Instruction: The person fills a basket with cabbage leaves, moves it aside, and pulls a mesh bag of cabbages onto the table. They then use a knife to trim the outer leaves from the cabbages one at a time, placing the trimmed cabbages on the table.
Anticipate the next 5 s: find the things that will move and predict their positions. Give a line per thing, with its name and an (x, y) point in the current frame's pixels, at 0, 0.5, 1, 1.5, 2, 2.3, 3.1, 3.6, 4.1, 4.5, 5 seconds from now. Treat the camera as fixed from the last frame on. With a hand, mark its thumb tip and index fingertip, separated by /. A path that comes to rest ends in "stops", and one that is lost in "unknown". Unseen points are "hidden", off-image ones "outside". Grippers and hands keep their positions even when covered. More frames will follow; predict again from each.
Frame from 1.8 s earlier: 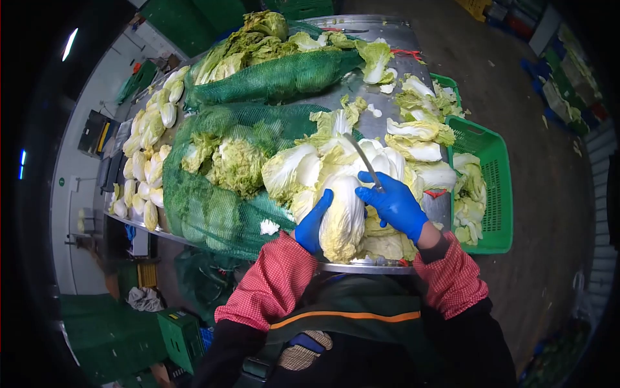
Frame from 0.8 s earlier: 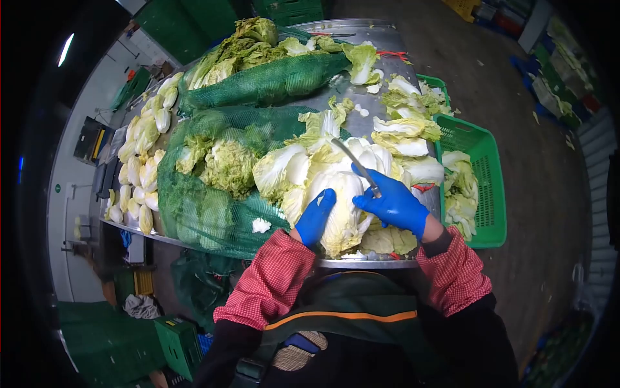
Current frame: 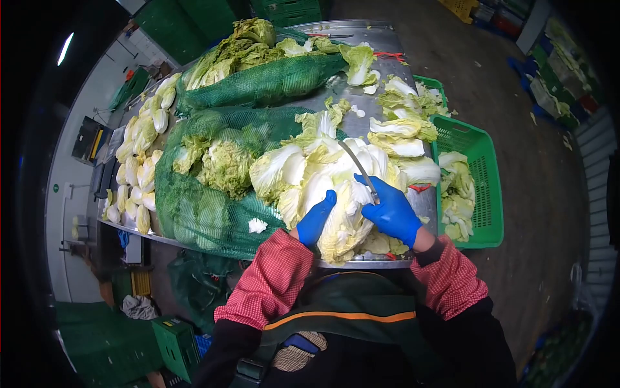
curved knife: (362, 173) (366, 169) (370, 166) (358, 152) (363, 161) (373, 149) (271, 181) (234, 181) (280, 161) (319, 145) (366, 130)
small pale napa cabbage: (342, 219) (324, 202) (319, 197) (331, 211) (345, 205) (363, 190) (186, 276) hidden hidden hidden hidden
heap of loose cabbage leaves: (325, 175) (325, 175) (325, 175) (325, 175) (325, 175) (325, 175) (325, 175) (325, 175) (325, 175) (345, 177) (372, 158)
left hand: (331, 189)/(352, 193) (299, 176)/(343, 178) (292, 174)/(329, 169) (310, 179)/(355, 185) (322, 175)/(352, 174) (340, 183)/(345, 173) (180, 276)/(186, 268) (232, 251)/(243, 253) (196, 169)/(201, 163) (221, 154)/(209, 158) (218, 154)/(208, 153)
right hand: (368, 210)/(358, 179) (381, 187)/(391, 159) (357, 208)/(357, 199) (347, 182)/(351, 162) (358, 185)/(360, 174) (381, 174)/(370, 174) (273, 196)/(272, 194) (233, 193)/(236, 191) (263, 217)/(268, 190) (309, 209)/(307, 194) (360, 157)/(364, 141)

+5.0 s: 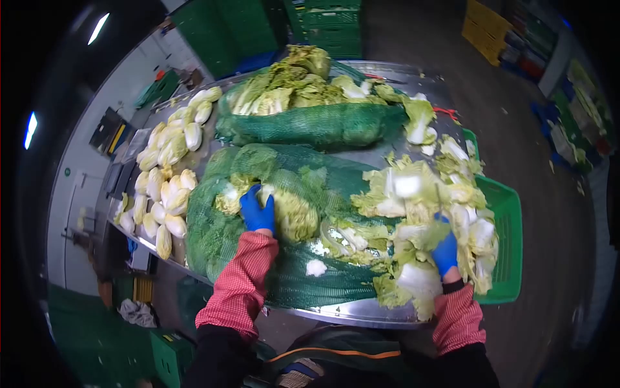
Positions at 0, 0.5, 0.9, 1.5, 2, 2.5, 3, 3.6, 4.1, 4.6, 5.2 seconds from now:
curved knife: (439, 206) (306, 202) (333, 242) (421, 244) (396, 236) (417, 222) (405, 237) (395, 222) (413, 247) (425, 239) hidden
large napa cabbage: (289, 212) (289, 216) (311, 233) (372, 251) (373, 247) (380, 250) (371, 250) (365, 245) (368, 246) (348, 233) (374, 259)
left hand: (275, 199)/(261, 193) (276, 192)/(278, 202) (308, 230)/(297, 211) (365, 261)/(358, 220) (366, 256)/(360, 218) (363, 241)/(360, 222) (372, 237)/(366, 209) (370, 233)/(362, 208) (351, 221)/(336, 185) (352, 218)/(353, 207) (354, 229)/(361, 224)
right hand: (429, 232)/(435, 217) (302, 211)/(316, 207) (330, 260)/(341, 247) (419, 267)/(419, 259) (400, 258)/(400, 256) (416, 242)/(418, 242) (393, 267)/(399, 266) (385, 246)/(396, 241) (399, 273)/(404, 270) (411, 267)/(420, 257) (407, 249)/(387, 235)

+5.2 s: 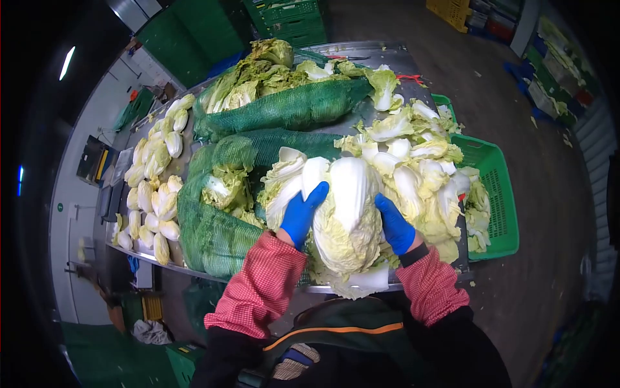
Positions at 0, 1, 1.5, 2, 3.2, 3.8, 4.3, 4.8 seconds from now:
curved knife: hidden (365, 183) (350, 187) (354, 187) (351, 217) (358, 206) (365, 196) (365, 184)
large napa cabbage: (348, 214) (324, 221) (325, 223) (330, 230) (337, 238) (332, 240) (326, 225) (341, 222)
left hand: (319, 186)/(329, 183) (306, 213)/(309, 198) (309, 207)/(318, 195) (314, 217)/(321, 202) (348, 242)/(323, 210) (340, 246)/(321, 213) (311, 213)/(321, 205) (331, 214)/(332, 195)
right hand: (375, 198)/(357, 191) (356, 219)/(361, 195) (344, 222)/(349, 195) (355, 223)/(353, 197) (371, 232)/(372, 230) (372, 223)/(373, 222) (369, 220)/(373, 206) (366, 220)/(367, 182)

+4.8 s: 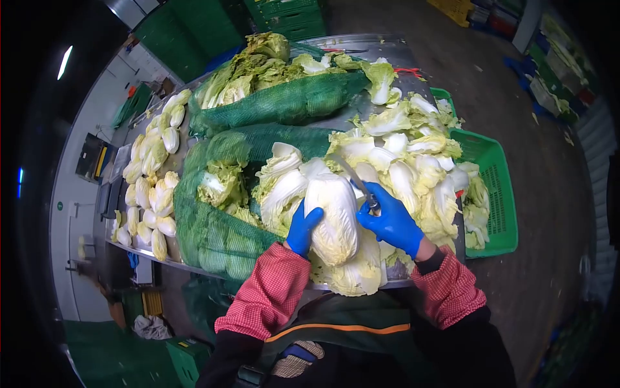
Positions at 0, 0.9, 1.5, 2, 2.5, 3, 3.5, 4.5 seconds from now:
curved knife: (356, 180) (362, 180) (370, 180) (409, 170) (347, 214) (374, 170) (373, 174) (376, 181)
large napa cabbage: (332, 219) (343, 220) (350, 216) (333, 213) (325, 194) (349, 206) (340, 224) (357, 223)
left hand: (322, 212)/(325, 192) (342, 208)/(335, 192) (355, 222)/(330, 188) (298, 194)/(329, 188) (290, 176)/(318, 162) (325, 182)/(344, 179) (321, 202)/(340, 201) (346, 205)/(344, 193)
right hand: (357, 217)/(359, 179) (360, 218)/(365, 183) (371, 221)/(371, 181) (405, 206)/(403, 180) (360, 247)/(360, 223) (369, 198)/(366, 185) (371, 211)/(370, 187) (380, 221)/(378, 187)

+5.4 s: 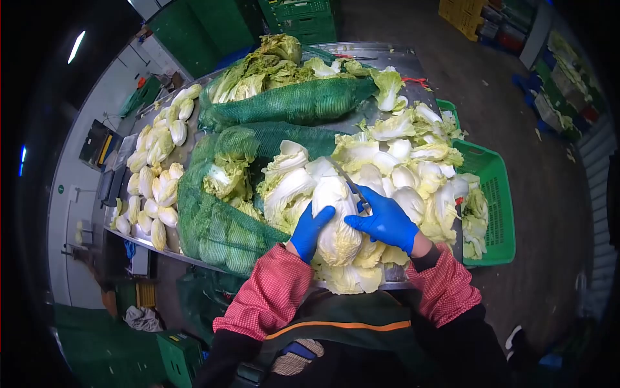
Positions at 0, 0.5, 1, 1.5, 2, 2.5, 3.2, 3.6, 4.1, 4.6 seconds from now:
curved knife: (353, 186) (385, 175) (359, 184) (364, 181) (359, 174) (354, 167) (358, 168) (350, 199) (394, 180) (357, 189)
large napa cabbage: (336, 220) (328, 226) (338, 214) (342, 216) (318, 200) (314, 211) (330, 216) (338, 222) (331, 217) (343, 218)
left hand: (331, 208)/(333, 194) (310, 205)/(339, 196) (318, 194)/(336, 191) (324, 199)/(335, 192) (289, 185)/(325, 175) (308, 187)/(340, 185) (316, 199)/(336, 194) (346, 230)/(335, 195) (334, 226)/(323, 188) (340, 213)/(330, 190)
right hand: (348, 221)/(352, 186) (379, 208)/(379, 186) (353, 216)/(358, 191) (363, 220)/(361, 185) (344, 226)/(353, 185) (352, 195)/(351, 185) (362, 193)/(354, 190) (375, 209)/(375, 203) (395, 200)/(394, 187) (357, 223)/(364, 195)

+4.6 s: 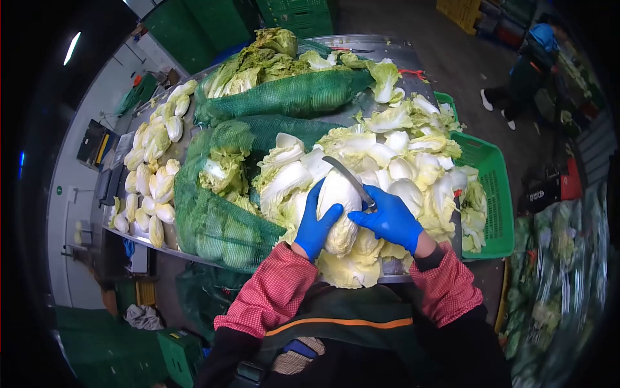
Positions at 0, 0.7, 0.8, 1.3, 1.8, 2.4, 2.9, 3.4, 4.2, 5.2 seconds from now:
curved knife: (353, 180) (388, 163) (411, 156) (354, 164) (355, 168) (318, 208) (296, 231) hidden hidden (506, 203)
large napa cabbage: (339, 210) (332, 209) (326, 206) (336, 205) (332, 200) (204, 241) (248, 289) hidden hidden hidden
heap of loose cabbage leaves: (389, 186) (389, 186) (389, 186) (389, 186) (389, 186) (389, 186) (389, 186) (389, 186) (411, 195) (504, 171)
left hand: (336, 205)/(325, 182) (309, 189)/(334, 179) (302, 188)/(328, 178) (311, 180)/(340, 172) (308, 179)/(334, 168) (186, 244)/(193, 226) (236, 287)/(246, 280) (252, 283)/(263, 295) (328, 180)/(319, 173) (479, 164)/(474, 164)
right hand: (352, 215)/(360, 186) (384, 207)/(370, 177) (398, 201)/(385, 171) (355, 200)/(360, 172) (351, 197)/(358, 180) (317, 231)/(317, 194) (306, 245)/(297, 224) (278, 266)/(271, 238) (338, 257)/(331, 247) (498, 209)/(497, 210)

